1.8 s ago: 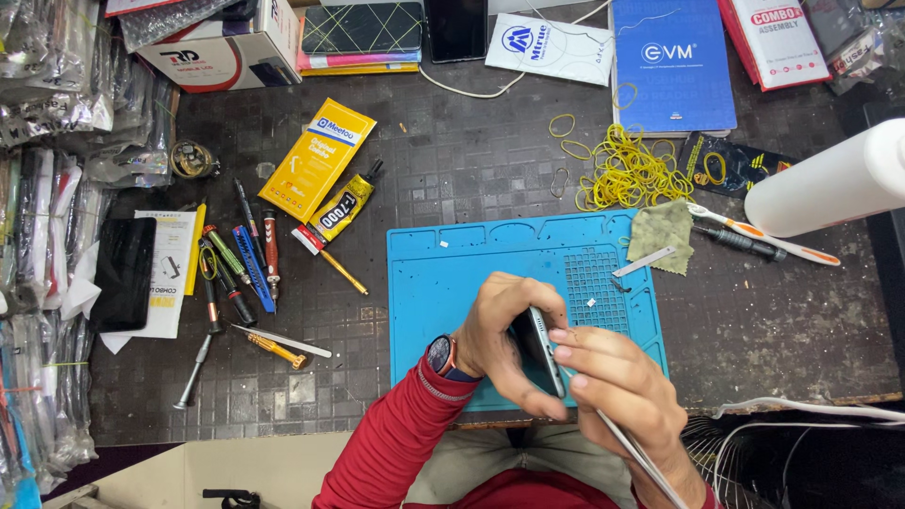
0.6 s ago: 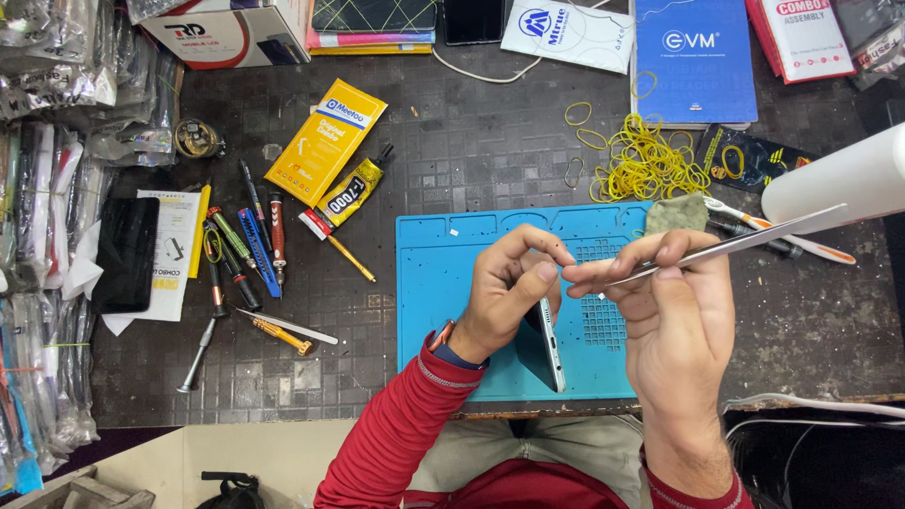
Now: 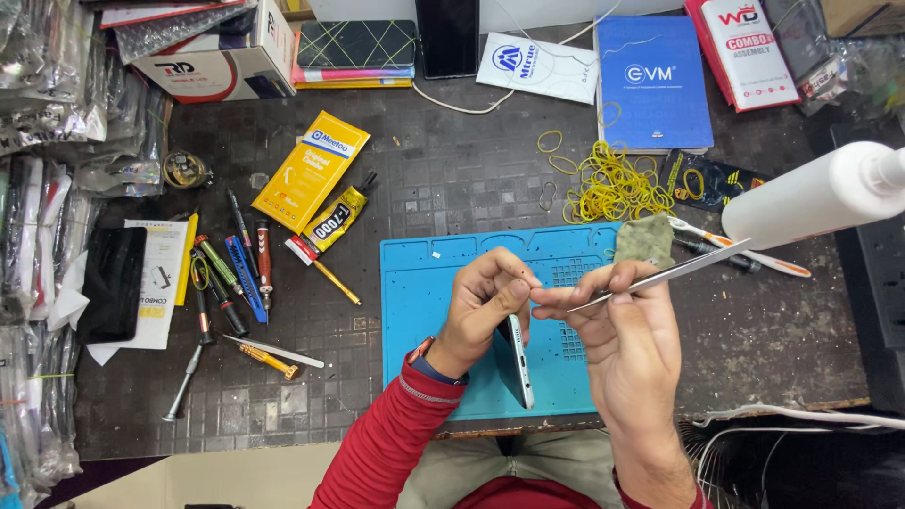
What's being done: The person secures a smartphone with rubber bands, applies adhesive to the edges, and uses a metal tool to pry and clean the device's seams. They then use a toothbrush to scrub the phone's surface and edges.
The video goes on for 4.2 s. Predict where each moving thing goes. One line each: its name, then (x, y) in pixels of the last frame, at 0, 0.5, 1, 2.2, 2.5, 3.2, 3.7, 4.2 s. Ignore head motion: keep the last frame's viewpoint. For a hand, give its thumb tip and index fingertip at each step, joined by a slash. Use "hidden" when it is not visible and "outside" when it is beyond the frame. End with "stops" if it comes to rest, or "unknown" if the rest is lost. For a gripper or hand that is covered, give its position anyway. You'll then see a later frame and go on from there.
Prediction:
mint green smartphone: (518, 361) (514, 362) (498, 361) (500, 362) (500, 359) (496, 356) (495, 351) (475, 347)
long metal tweezers: (662, 276) (658, 284) (646, 282) (642, 273) (644, 276) (651, 305) (653, 334) (617, 329)
left hand: (520, 284)/(528, 286) (513, 282)/(524, 290) (496, 267)/(516, 285) (505, 277)/(506, 306) (505, 276)/(506, 305) (495, 271)/(512, 302) (475, 275)/(479, 324) (416, 280)/(427, 309)
right hand: (620, 288)/(612, 284) (611, 298)/(601, 293) (625, 298)/(615, 293) (577, 317)/(609, 295) (584, 332)/(614, 301) (632, 322)/(612, 332) (616, 339)/(611, 316) (600, 328)/(597, 320)

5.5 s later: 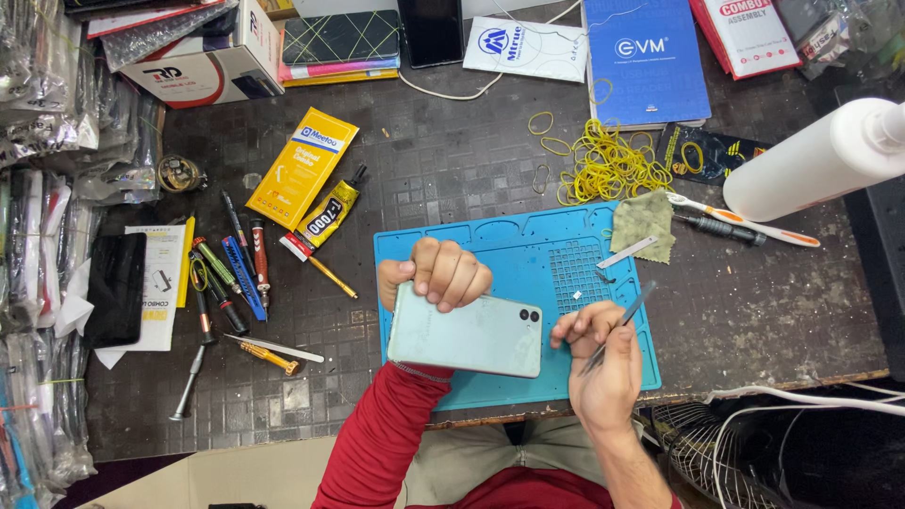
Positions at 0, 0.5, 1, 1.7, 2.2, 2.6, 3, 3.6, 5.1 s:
mint green smartphone: (465, 332) (462, 325) (462, 323) (468, 318) (480, 325) (499, 331) (499, 350) (510, 355) (507, 328)
long metal tweezers: (617, 329) (555, 329) (568, 321) (608, 306) (609, 329) (612, 313) (607, 318) (643, 389) (559, 415)
left hand: (409, 269)/(417, 292) (398, 266)/(409, 290) (398, 267)/(410, 289) (426, 247)/(433, 283) (426, 249)/(470, 296) (466, 277)/(500, 315) (477, 293)/(501, 328) (485, 298)/(506, 328) (479, 284)/(504, 314)
right hand: (621, 327)/(595, 337) (542, 332)/(539, 349) (552, 331)/(547, 344) (596, 323)/(582, 323) (603, 328)/(591, 299) (582, 322)/(590, 290) (586, 326)/(590, 304) (591, 390)/(619, 359) (511, 391)/(519, 369)

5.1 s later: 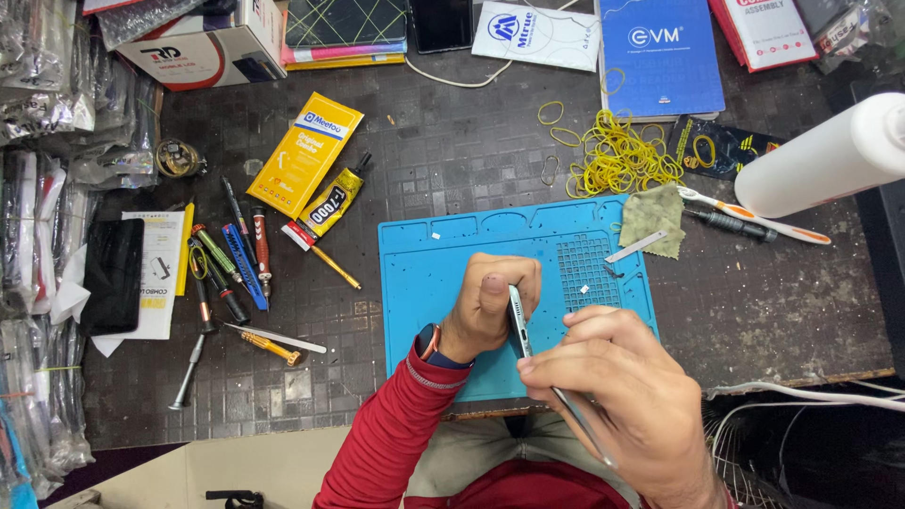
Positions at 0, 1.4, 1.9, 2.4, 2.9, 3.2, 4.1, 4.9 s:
mint green smartphone: (519, 325) (502, 312) (493, 320) (487, 352) (491, 359) (493, 359) (495, 359) (476, 284)
long metal tweezers: (577, 417) (690, 243) stops
orange and white toothbrush: (752, 218) (756, 232) (733, 294) (553, 365) (559, 372) (556, 390) (567, 381) (633, 290)
left hand: (493, 280)/(515, 311) (471, 252)/(504, 300) (476, 245)/(495, 309) (527, 282)/(499, 338) (538, 289)/(505, 340) (541, 291)/(505, 337) (538, 293)/(503, 339) (487, 214)/(469, 251)
right hand: (524, 390)/(533, 368) (792, 283)/(800, 276) (711, 334)/(703, 336) (576, 400)/(563, 375) (587, 414)/(572, 394) (592, 421)/(573, 393) (603, 427)/(587, 393) (632, 336)/(628, 306)

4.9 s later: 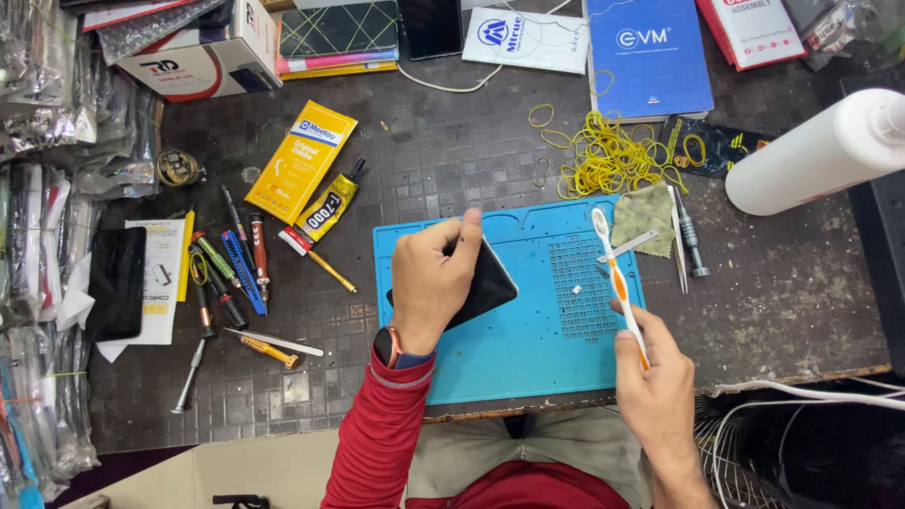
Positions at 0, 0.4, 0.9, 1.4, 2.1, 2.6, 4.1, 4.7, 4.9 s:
mint green smartphone: (467, 287) (472, 290) (478, 290) (481, 297) stops
orange and white toothbrush: (621, 288) (618, 290) (605, 294) (594, 289) (592, 290) (590, 292) (577, 296) stops
white bottle cap: (895, 116) (895, 116) (895, 116) (895, 116) (895, 116) (895, 116) outside outside outside
left hand: (475, 217)/(460, 254) (512, 242)/(497, 253) (527, 319)/(522, 252) (487, 342)/(490, 257) (477, 342)/(477, 268) (464, 308)/(478, 267) (492, 281)/(478, 261) (490, 272)/(477, 261) (488, 267)/(479, 260)
right hand: (623, 335)/(619, 305) (620, 334)/(622, 309) (616, 334)/(621, 307) (613, 327)/(616, 307) (615, 326)/(617, 306) (611, 329)/(614, 308) (879, 155)/outside (887, 139)/outside (874, 132)/outside

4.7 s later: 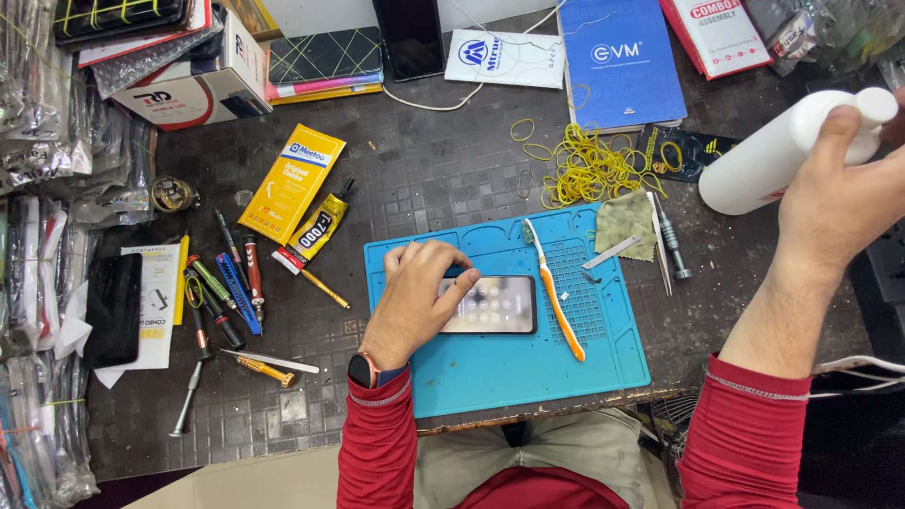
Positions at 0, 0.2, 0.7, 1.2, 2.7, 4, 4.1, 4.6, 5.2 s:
orange and white toothbrush: (553, 290) (553, 290) (553, 290) (553, 290) (553, 290) (576, 289) (581, 295) (533, 337) (478, 350)
large white plastic bottle: (782, 154) (781, 153) (804, 179) (576, 352) (491, 299) (521, 348) (535, 360) (611, 365) (670, 269)
white bottle cap: (875, 106) (875, 104) (796, 192) (640, 365) (752, 230) stops
left hand: (477, 278)/(464, 268) (474, 273)/(466, 267) (491, 279)/(476, 250) (550, 402)/(560, 305) (512, 377)/(511, 288) (485, 422)/(551, 330) (500, 433)/(558, 342) (511, 395)/(554, 342) (482, 367)/(452, 347)
right hand: (843, 138)/(881, 114) (831, 132)/(867, 120) (902, 166)/(865, 154) (611, 373)/(633, 311) (555, 354)/(583, 320) (547, 411)/(577, 320) (500, 438)/(571, 326) (577, 414)/(623, 318) (614, 281)/(679, 231)

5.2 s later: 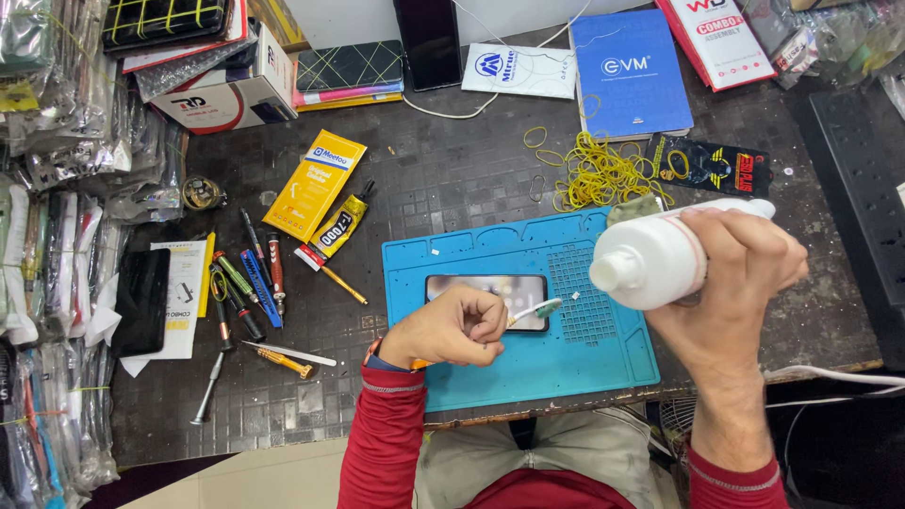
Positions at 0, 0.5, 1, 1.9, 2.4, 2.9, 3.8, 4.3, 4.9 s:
orange and white toothbrush: (495, 328) (497, 336) (493, 337) (492, 336) (494, 335) (494, 333) (505, 329) (512, 324) (516, 317)
large white plastic bottle: (676, 254) (684, 226) (685, 227) (685, 228) (690, 226) (689, 226) (839, 242) (851, 238) (851, 238)
white bottle cap: (762, 208) (762, 208) (762, 208) (762, 208) (762, 208) (762, 208) (762, 208) (762, 208) (740, 226)
left hand: (495, 354)/(467, 334) (507, 343)/(491, 317) (511, 340)/(495, 315) (512, 336)/(497, 314) (511, 336)/(498, 310) stops
right hand: (623, 270)/(684, 216) (636, 248)/(639, 226) (644, 248)/(619, 246) (644, 258)/(616, 256) (646, 255)/(618, 257) (645, 255)/(619, 255) (796, 252)/(872, 240) (763, 276)/(814, 255) (713, 233)/(725, 236)

